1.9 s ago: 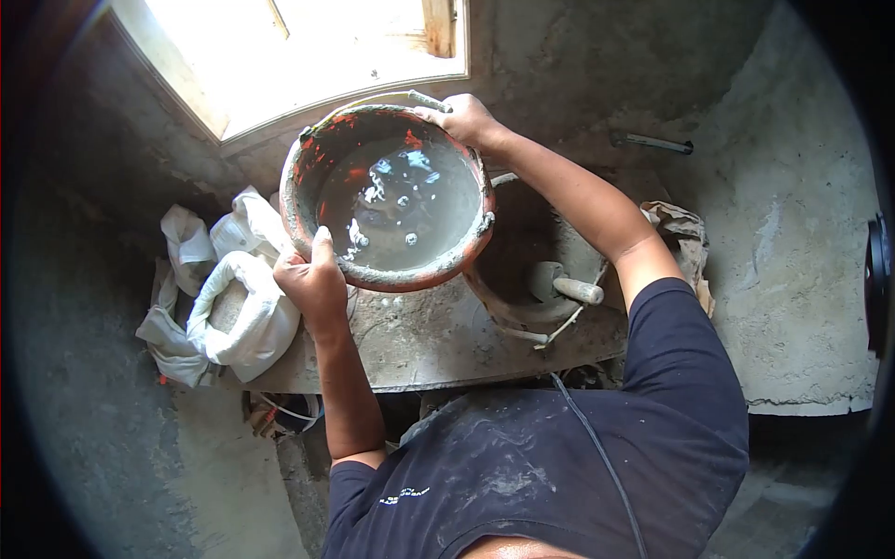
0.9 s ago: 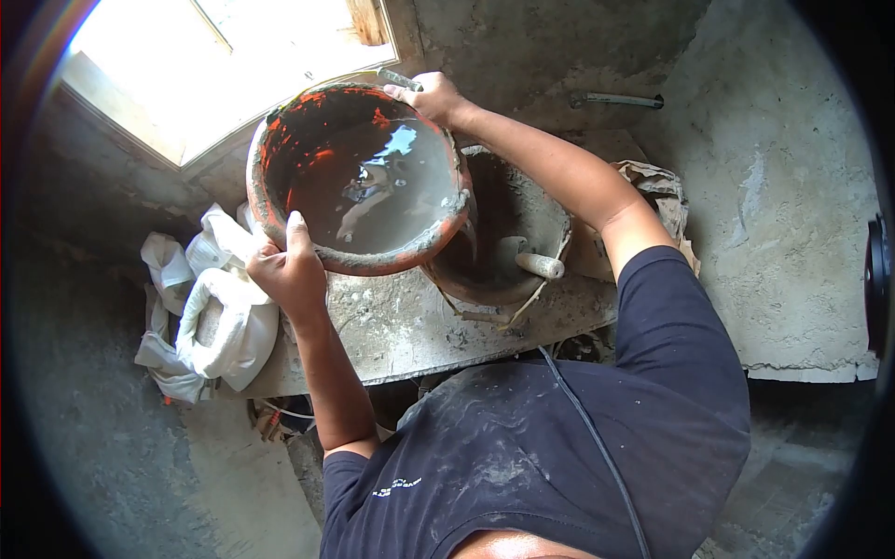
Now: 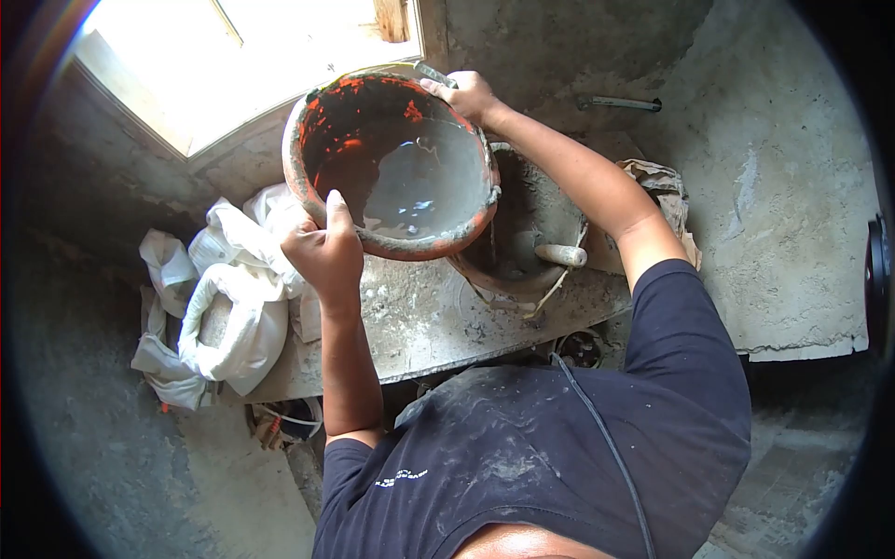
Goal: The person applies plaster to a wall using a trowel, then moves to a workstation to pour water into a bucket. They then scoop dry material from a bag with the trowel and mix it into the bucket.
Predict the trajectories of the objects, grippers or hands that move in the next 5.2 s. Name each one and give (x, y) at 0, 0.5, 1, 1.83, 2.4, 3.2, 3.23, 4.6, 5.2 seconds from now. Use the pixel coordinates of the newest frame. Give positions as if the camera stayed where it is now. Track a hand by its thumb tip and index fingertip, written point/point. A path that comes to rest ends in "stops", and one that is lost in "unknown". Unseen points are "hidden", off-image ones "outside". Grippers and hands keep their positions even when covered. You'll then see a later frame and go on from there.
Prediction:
orange water bucket: (390, 165) (366, 196) (360, 237) stops
cement-coated mixing bucket: (523, 226) (523, 226) (523, 226) (500, 219) (504, 240) (509, 233) (507, 233) (460, 168) (456, 167)
wooden-handled trowel: (544, 252) (544, 252) (544, 252) (558, 208) (634, 197) (620, 186) (614, 183) (467, 36) (461, 33)
left hand: (336, 198)/(341, 218) (309, 236)/(291, 218) (305, 278)/(317, 290) (502, 265)/(505, 267) (528, 306)/(520, 302) (520, 299)/(511, 298) (517, 300)/(509, 298) (443, 253)/(457, 250) (441, 254)/(454, 245)
right hand: (423, 86)/(440, 98) (369, 127)/(408, 125) (366, 166)/(398, 171) (606, 246)/(607, 222) (673, 230)/(659, 237) (639, 239)/(636, 223) (632, 238)/(629, 222) (481, 116)/(475, 88) (488, 123)/(481, 90)

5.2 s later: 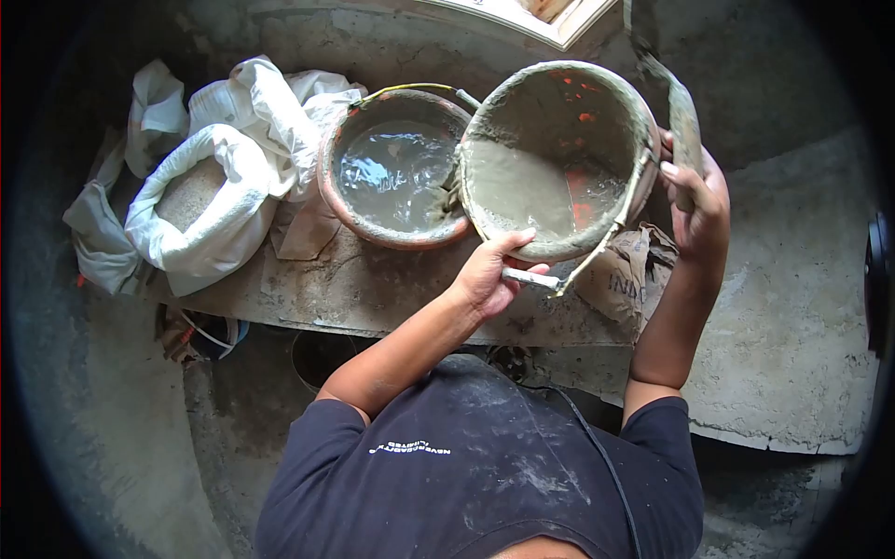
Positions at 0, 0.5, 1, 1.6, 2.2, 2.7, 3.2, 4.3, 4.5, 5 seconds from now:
cement-coated mixing bucket: (558, 161) (562, 215) (545, 237) (558, 240) stops
wooden-handled trowel: (668, 81) (669, 224) (629, 257) (639, 266) (660, 305) (642, 311) (635, 306) (682, 290) (653, 268) (602, 254)
left hand: (528, 232)/(532, 229) (536, 270)/(536, 272) (527, 277)/(524, 277) (524, 262)/(519, 265) (530, 322)/(528, 326) (590, 326)/(588, 327) (601, 325)/(599, 325) (575, 325)/(578, 325) (566, 326)/(569, 325) (551, 330)/(554, 332)
right hand: (674, 167)/(660, 131) (654, 269)/(653, 248) (612, 298)/(612, 281) (625, 308)/(625, 292) (646, 322)/(658, 317) (639, 322)/(642, 317) (639, 315)/(632, 310) (699, 316)/(691, 308) (676, 296)/(667, 285) (618, 281)/(614, 262)

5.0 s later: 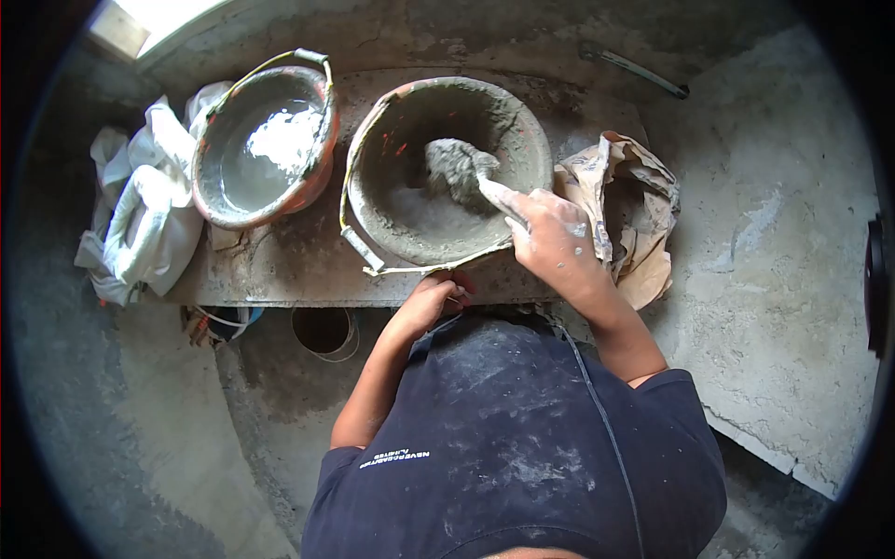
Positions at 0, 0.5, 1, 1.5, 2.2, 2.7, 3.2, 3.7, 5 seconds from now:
wooden-handled trowel: (484, 182) (592, 193) (657, 259) (634, 243) (606, 264) (626, 265) (648, 268) (669, 269) (509, 178)
left hand: (457, 290)/(469, 292) (535, 283)/(535, 279) (557, 262)/(531, 207) (552, 251)/(532, 184) (559, 230)/(542, 197) (549, 224)/(526, 199) (551, 232)/(529, 213) (562, 235)/(540, 214) (545, 271)/(532, 236)
right hand: (522, 219)/(505, 191) (611, 257)/(621, 225) (654, 289)/(664, 274) (625, 267)/(633, 253) (604, 280)/(609, 264) (637, 287)/(630, 272) (662, 297)/(654, 284) (687, 304)/(678, 287) (549, 223)/(527, 197)

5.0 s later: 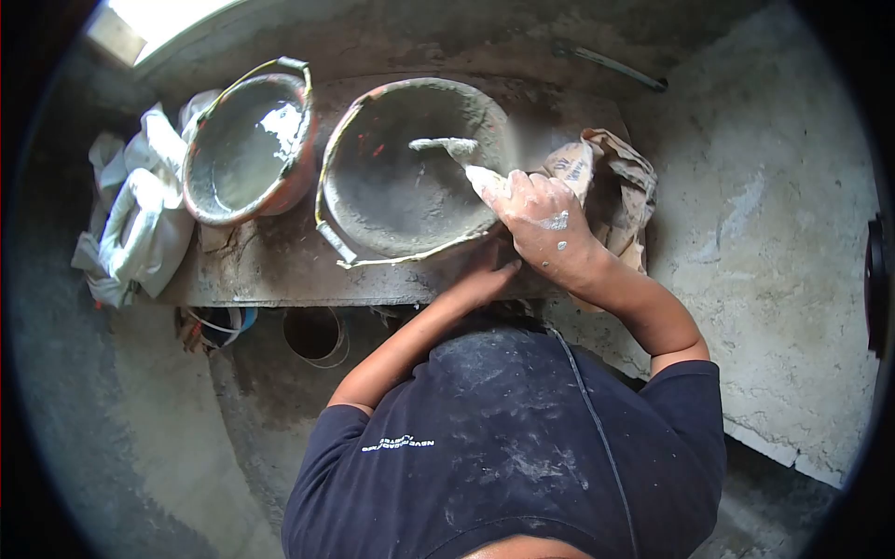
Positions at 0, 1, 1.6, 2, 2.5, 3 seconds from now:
wooden-handled trowel: (471, 166) (640, 245) (591, 248) (587, 257) (596, 257) (628, 262)
left hand: (520, 264)/(508, 230) (522, 205)/(507, 206) (516, 199)/(508, 206) (512, 195)/(510, 198) (491, 197)/(494, 199) (498, 206)/(495, 204)
right hand: (513, 209)/(490, 184) (630, 273)/(641, 258) (588, 264)/(594, 248) (588, 266)/(588, 251) (608, 280)/(598, 268) (645, 297)/(637, 282)

